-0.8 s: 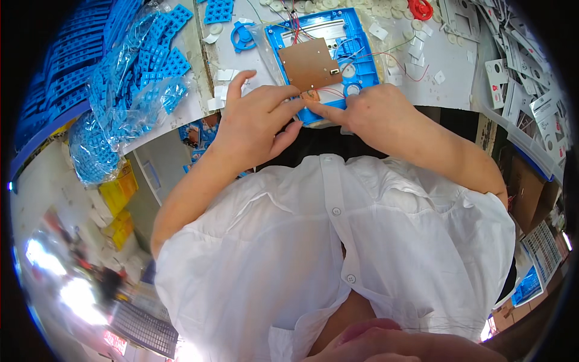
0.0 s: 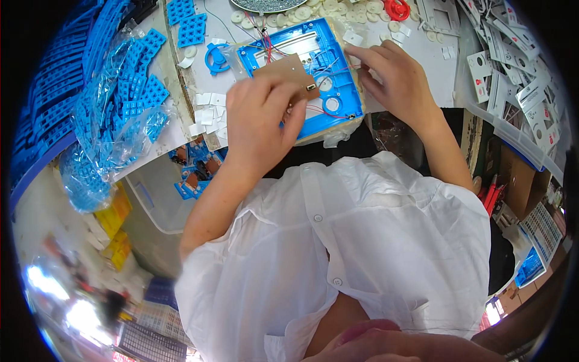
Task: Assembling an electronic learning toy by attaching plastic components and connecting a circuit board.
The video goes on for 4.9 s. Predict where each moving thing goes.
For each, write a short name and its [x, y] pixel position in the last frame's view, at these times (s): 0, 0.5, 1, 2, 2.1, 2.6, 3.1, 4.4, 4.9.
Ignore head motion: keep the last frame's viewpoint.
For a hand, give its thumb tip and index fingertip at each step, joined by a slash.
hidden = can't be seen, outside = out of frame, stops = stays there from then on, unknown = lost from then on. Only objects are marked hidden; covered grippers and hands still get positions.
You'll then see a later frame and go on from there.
left hand: [300, 102]/[300, 88] [335, 66]/[324, 53] [324, 106]/[327, 99] [269, 67]/[257, 62] [271, 59]/[257, 53] [276, 60]/[260, 52] [252, 68]/[248, 66] [263, 76]/[262, 70] [243, 55]/[235, 45]
right hand: [367, 73]/[352, 57] [362, 105]/[354, 96] [351, 62]/[341, 46] [322, 71]/[320, 67] [300, 45]/[299, 40] [273, 40]/[276, 33] [269, 32]/[273, 23] [262, 42]/[265, 32] [307, 104]/[299, 96]

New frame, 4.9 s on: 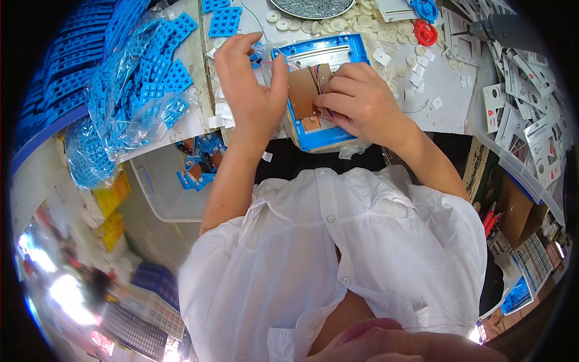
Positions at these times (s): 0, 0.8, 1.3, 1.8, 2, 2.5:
left hand: [277, 56]/[271, 45] [296, 90]/[307, 77] [283, 83]/[288, 67] [327, 64]/[319, 65] [330, 70]/[328, 65] [284, 47]/[273, 43]
right hand: [329, 113]/[324, 105] [322, 81]/[312, 65] [311, 76]/[313, 68] [322, 120]/[310, 112] [358, 93]/[344, 79] [354, 61]/[357, 58]

